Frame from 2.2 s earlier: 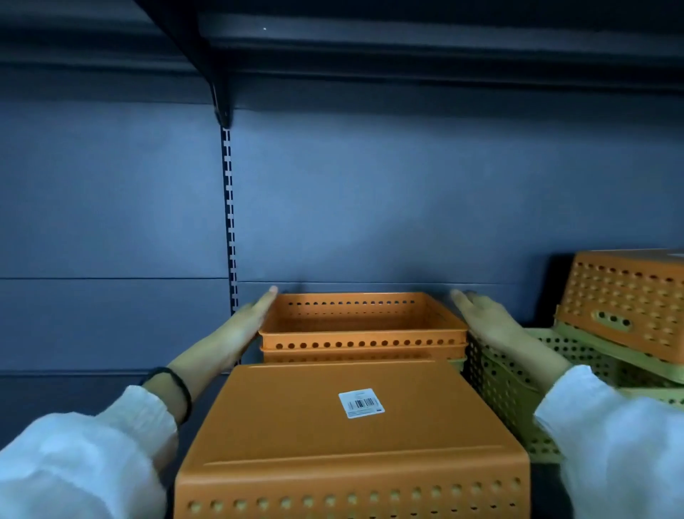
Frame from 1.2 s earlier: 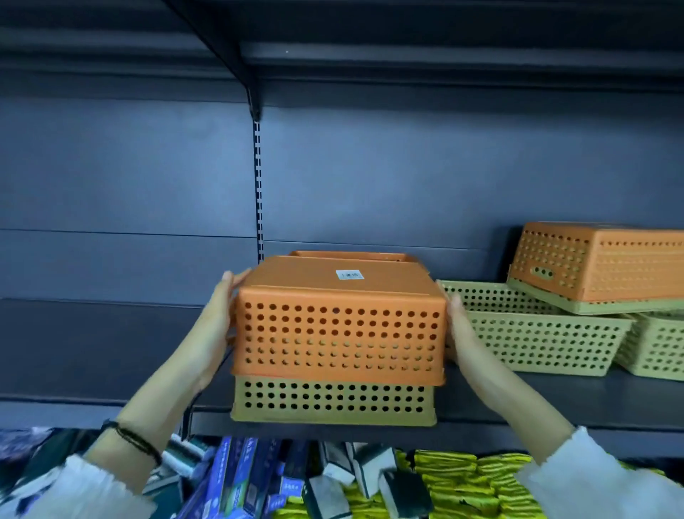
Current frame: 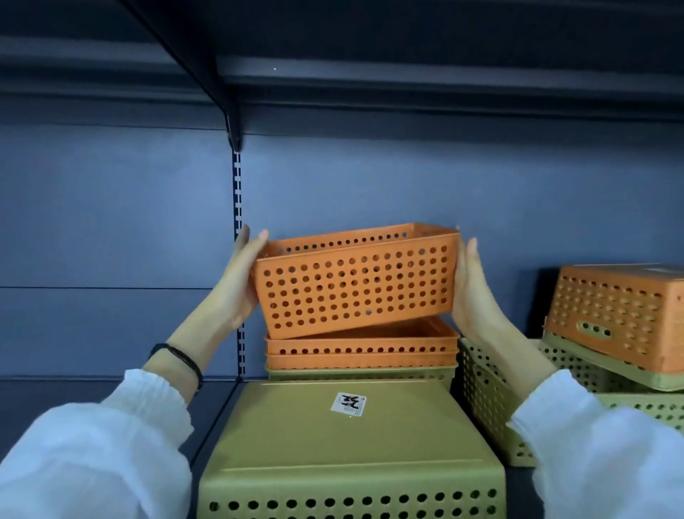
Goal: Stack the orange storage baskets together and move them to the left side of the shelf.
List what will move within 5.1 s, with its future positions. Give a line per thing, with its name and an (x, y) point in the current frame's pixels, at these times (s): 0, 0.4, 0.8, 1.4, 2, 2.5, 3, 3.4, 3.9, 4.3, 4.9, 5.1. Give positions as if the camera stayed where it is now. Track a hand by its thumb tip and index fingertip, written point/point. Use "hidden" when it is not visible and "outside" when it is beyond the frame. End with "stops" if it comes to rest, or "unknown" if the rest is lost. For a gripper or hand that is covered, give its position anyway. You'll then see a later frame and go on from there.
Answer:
orange perforated basket: (357, 281) (361, 309) (357, 322) (368, 326) stops
orange perforated basket: (622, 315) (622, 315) (622, 315) (622, 315) (622, 315) (613, 308) (586, 307) (573, 296) (581, 272) (586, 211) (490, 209) (428, 242)
beige perforated basket: (620, 367) (620, 367) (620, 367) (620, 367) (620, 367) (602, 363) (599, 361) (602, 348) (605, 335) stops
left hand: (274, 228)/(261, 231) (295, 285)/(282, 267) (289, 316)/(286, 293) (353, 334)/(346, 299) (659, 359)/(600, 304) (627, 329)/(598, 285) (622, 319)/(572, 281) (593, 300)/(565, 266) (597, 280)/(569, 240) (638, 234)/(593, 205) (473, 138)/(523, 167) (397, 168)/(408, 198)
right hand: (469, 239)/(418, 244) (452, 276)/(445, 281) (445, 308)/(443, 316) (458, 335)/(453, 307) outside outside outside outside outside outside outside/(670, 159) (611, 205)/(597, 180)

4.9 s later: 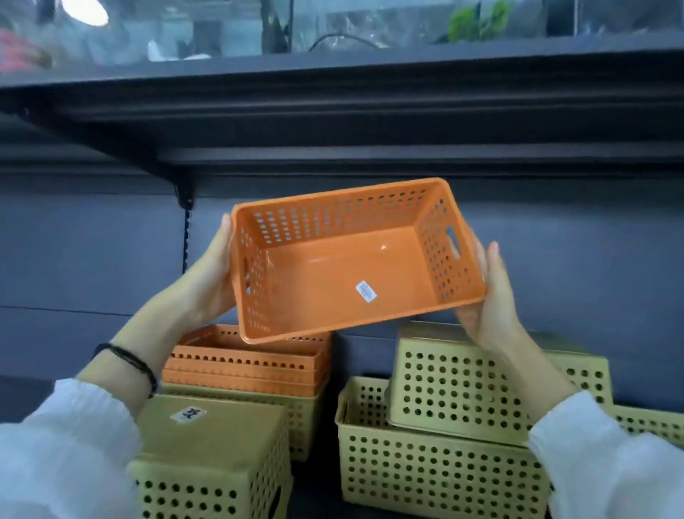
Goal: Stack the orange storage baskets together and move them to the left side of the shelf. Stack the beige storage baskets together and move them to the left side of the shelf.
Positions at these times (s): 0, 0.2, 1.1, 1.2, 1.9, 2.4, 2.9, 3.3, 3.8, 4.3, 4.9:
stack of orange baskets: (246, 381) (246, 381) (246, 381) (246, 381) (234, 382) (225, 358) (147, 329) (52, 349) outside outside outside
orange perforated basket: (246, 356) (246, 356) (246, 356) (246, 356) (233, 362) (226, 321) (148, 294) (49, 303) outside outside outside
orange perforated basket: (356, 260) (307, 287) (260, 318) (261, 317) (254, 342) (247, 302) (168, 266) (74, 279) (12, 349) (19, 354) (7, 356)
beige perforated basket: (208, 460) (208, 460) (208, 460) (208, 460) (208, 460) (208, 460) (208, 460) (208, 460) (208, 460) (208, 460) (180, 484)
left hand: (233, 212)/(289, 231) (204, 231)/(238, 252) (164, 268)/(198, 277) (164, 267)/(193, 273) (157, 320)/(186, 317) (148, 283)/(175, 281) (36, 257)/(57, 239) outside outside outside (41, 476)/(72, 400)
right hand: (486, 236)/(454, 222) (402, 260)/(400, 239) (312, 272)/(320, 275) (312, 273)/(319, 275) (301, 322)/(297, 328) (298, 289)/(286, 289) (229, 259)/(248, 249) (140, 256)/(113, 269) (55, 333)/(52, 342) (21, 348)/(52, 334) outside/(211, 425)

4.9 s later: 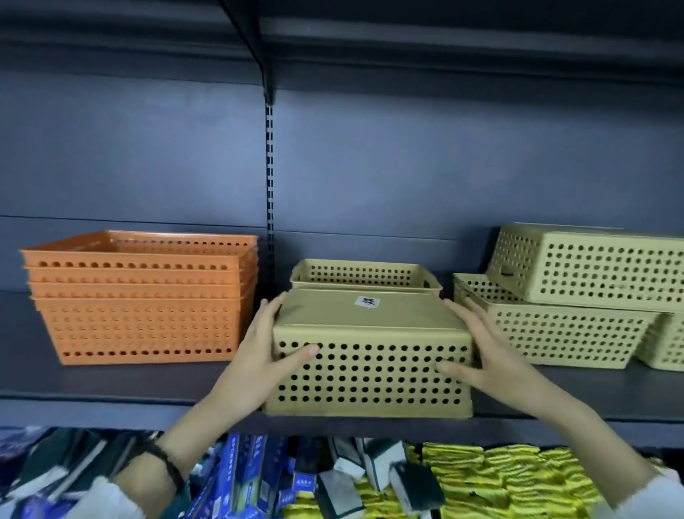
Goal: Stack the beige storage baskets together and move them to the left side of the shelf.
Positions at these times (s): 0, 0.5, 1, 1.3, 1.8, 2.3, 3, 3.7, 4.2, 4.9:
beige perforated basket: (371, 355) (423, 272) (408, 231) (386, 216) (371, 245) (364, 275) (374, 275) stops
beige perforated basket: (588, 268) (588, 268) (588, 268) (588, 268) (588, 268) (588, 268) (588, 268) (573, 239) (545, 234) (511, 269)
left hand: (321, 346)/(292, 291) (337, 252)/(306, 215) (304, 202)/(309, 208) (301, 188)/(316, 177) (295, 207)/(316, 211) (307, 254)/(313, 263) (511, 282)/(485, 244) (593, 261)/(532, 213) (590, 200)/(521, 168) (511, 230)/(477, 221)
right hand: (435, 366)/(440, 302) (567, 260)/(525, 231) (523, 215)/(485, 209) (489, 200)/(457, 205) (449, 224)/(453, 210) (433, 260)/(427, 264) (540, 296)/(534, 265) outside outside (664, 237)/(620, 236)

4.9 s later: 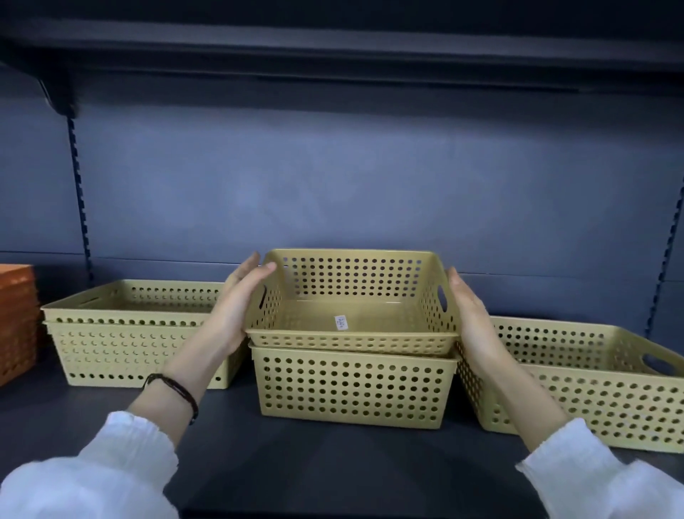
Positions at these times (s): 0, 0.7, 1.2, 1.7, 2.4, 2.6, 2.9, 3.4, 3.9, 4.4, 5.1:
beige perforated basket: (139, 306) (139, 306) (139, 306) (139, 306) (139, 306) (139, 306) (132, 319) (205, 326) (239, 330) (257, 330) (279, 341)
beige perforated basket: (139, 351) (139, 351) (139, 351) (139, 351) (139, 351) (139, 351) (135, 353) (200, 361) (236, 366) (256, 369) (282, 381)
beige perforated basket: (353, 302) (352, 333) (354, 293) (226, 210) (160, 242) (160, 269) (158, 281) (230, 288) (251, 290) (261, 290) (272, 301)
beige perforated basket: (353, 385) (350, 392) (349, 349) (196, 262) (123, 279) (124, 296) (123, 304) (198, 312) (236, 316) (256, 317) (281, 327)
beige perforated basket: (582, 383) (582, 383) (582, 383) (582, 383) (582, 383) (582, 383) (582, 383) (582, 383) (574, 384) (476, 366) (468, 377)
left hand: (275, 258)/(263, 247) (285, 288)/(278, 287) (264, 262)/(268, 267) (96, 177)/(117, 182) (62, 222)/(67, 231) (70, 247)/(87, 265) (65, 263)/(90, 275) (141, 268)/(169, 279) (153, 269)/(169, 273) (164, 274)/(171, 276) (392, 384)/(364, 334)
right hand: (453, 267)/(440, 264) (435, 296)/(429, 299) (457, 268)/(435, 263) (323, 194)/(301, 182) (228, 218)/(228, 218) (230, 250)/(221, 251) (230, 273)/(222, 266) (308, 278)/(291, 271) (438, 348)/(473, 351) (403, 359)/(403, 343) (422, 365)/(412, 344)

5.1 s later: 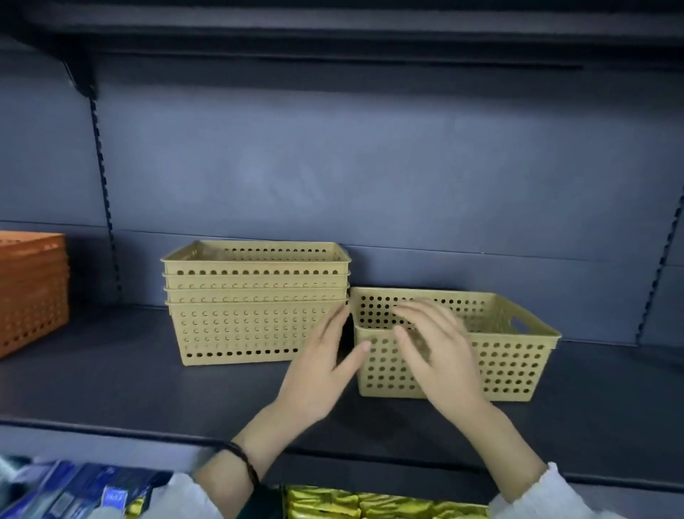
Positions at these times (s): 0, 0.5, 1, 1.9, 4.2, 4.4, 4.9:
beige perforated basket: (256, 294) (256, 294) (256, 294) (248, 292) outside outside outside
beige perforated basket: (254, 329) (254, 329) (254, 329) (247, 323) outside outside outside
beige perforated basket: (256, 260) (256, 260) (256, 260) (248, 269) outside outside outside
beige perforated basket: (256, 281) (256, 281) (256, 281) (245, 279) outside outside outside
beige perforated basket: (451, 345) (455, 339) (393, 196) (263, 251) outside outside outside
left hand: (371, 340)/(352, 298) (392, 333)/(381, 300) (315, 186)/(300, 162) (176, 234)/(183, 225) unknown
right hand: (399, 325)/(394, 308) (498, 332)/(549, 306) (440, 211)/(499, 181) (331, 251)/(325, 247) outside outside outside

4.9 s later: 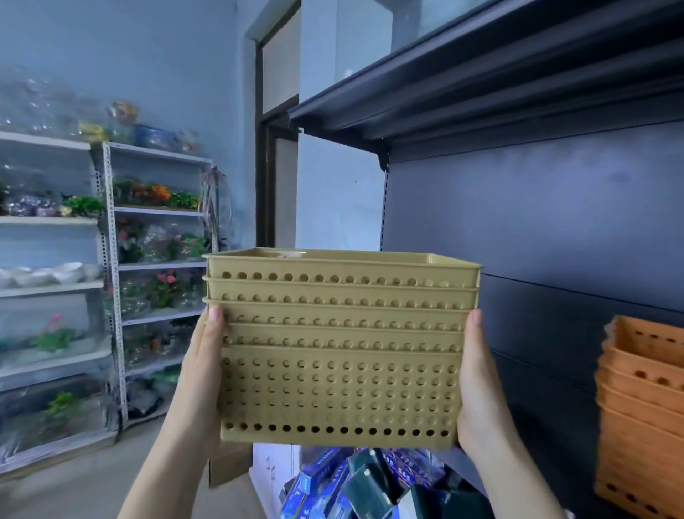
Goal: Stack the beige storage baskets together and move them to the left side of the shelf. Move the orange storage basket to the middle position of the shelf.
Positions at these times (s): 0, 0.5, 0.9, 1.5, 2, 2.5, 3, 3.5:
stack of orange baskets: (644, 444) (644, 444) (644, 444) (644, 444) (644, 444) (644, 444) (644, 444) outside
orange perforated basket: (644, 383) (644, 383) (644, 383) (644, 383) (644, 383) (644, 383) (644, 383) outside
orange perforated basket: (648, 348) (648, 348) (648, 348) (648, 348) (648, 348) (648, 348) (648, 348) outside
beige perforated basket: (341, 339) (332, 291) (376, 294) (391, 302) (404, 298) (399, 294) stops
beige perforated basket: (340, 392) (322, 321) (366, 319) (381, 321) (395, 316) stops
beige perforated basket: (342, 294) (343, 267) (386, 273) (397, 287) (409, 281) (402, 278) stops
beige perforated basket: (341, 317) (341, 280) (384, 285) (396, 295) (408, 290) (401, 286) stops
beige perforated basket: (342, 270) (347, 252) (390, 259) (399, 270) (409, 264) (401, 263) stops
left hand: (213, 302)/(238, 294) (261, 258)/(284, 258) (318, 264)/(334, 267) (338, 269)/(353, 268) (354, 268)/(357, 266) (352, 293)/(357, 289) (431, 319)/(453, 312) (621, 412)/(585, 336)
right hand: (472, 310)/(434, 296) (389, 278)/(391, 268) (406, 280)/(424, 274) (397, 285)/(429, 279) (403, 278)/(429, 275) (406, 330)/(399, 323) (526, 393)/(530, 378) outside

